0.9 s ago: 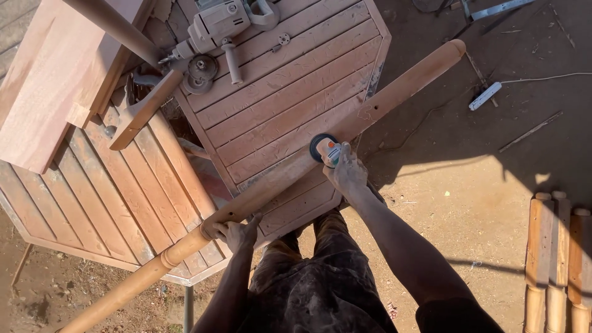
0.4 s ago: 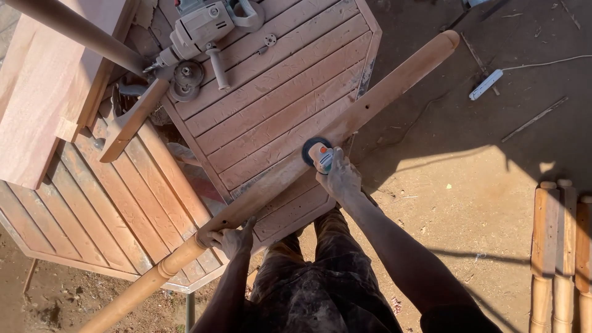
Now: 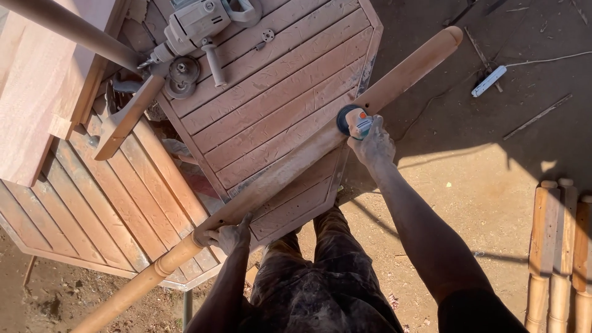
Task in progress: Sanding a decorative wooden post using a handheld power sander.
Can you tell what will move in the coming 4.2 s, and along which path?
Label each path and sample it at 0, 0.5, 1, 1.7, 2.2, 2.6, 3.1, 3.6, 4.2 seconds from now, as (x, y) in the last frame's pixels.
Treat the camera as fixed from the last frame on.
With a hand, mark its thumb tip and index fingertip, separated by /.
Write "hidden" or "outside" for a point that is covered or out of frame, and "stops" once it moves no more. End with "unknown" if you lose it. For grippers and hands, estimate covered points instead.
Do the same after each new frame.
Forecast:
handheld power sander with black disc: (358, 124) (304, 164) (362, 120) (324, 149) (259, 193) (222, 223) (204, 241) (235, 215) (226, 218)
left hand: (255, 213)/(233, 231) (255, 210)/(236, 231) (254, 211)/(228, 229) (247, 240)/(220, 231) (204, 246)/(193, 240) (178, 273)/(154, 262) (162, 283)/(147, 268) (162, 278)/(157, 263) (164, 279)/(159, 264)
right hand: (352, 140)/(373, 120) (309, 176)/(318, 152) (355, 138)/(377, 121) (319, 165)/(337, 142) (260, 208)/(269, 180) (227, 238)/(231, 210) (211, 255)/(209, 227) (235, 234)/(249, 206) (229, 233)/(236, 203)

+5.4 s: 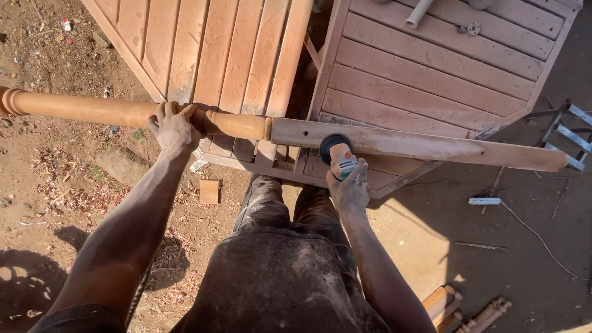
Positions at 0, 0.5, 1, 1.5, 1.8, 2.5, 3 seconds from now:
long turned wooden post: (312, 134) (308, 135) (308, 135) (312, 135) (314, 139) (324, 141) (336, 139)
handheld power sander with black disc: (341, 159) (373, 159) (403, 161) (372, 153) (440, 169) (472, 168) (491, 164)
left hand: (187, 131)/(194, 112) (192, 133)/(194, 109) (235, 140)/(207, 116) (311, 146)/(271, 117) (324, 149)/(272, 118) (382, 155)/(338, 132) (391, 155)/(353, 142)
right hand: (331, 174)/(359, 160) (360, 168)/(390, 165) (387, 168)/(412, 172) (364, 161)/(392, 156) (426, 175)/(446, 180) (468, 171)/(478, 177) (484, 167)/(501, 173)

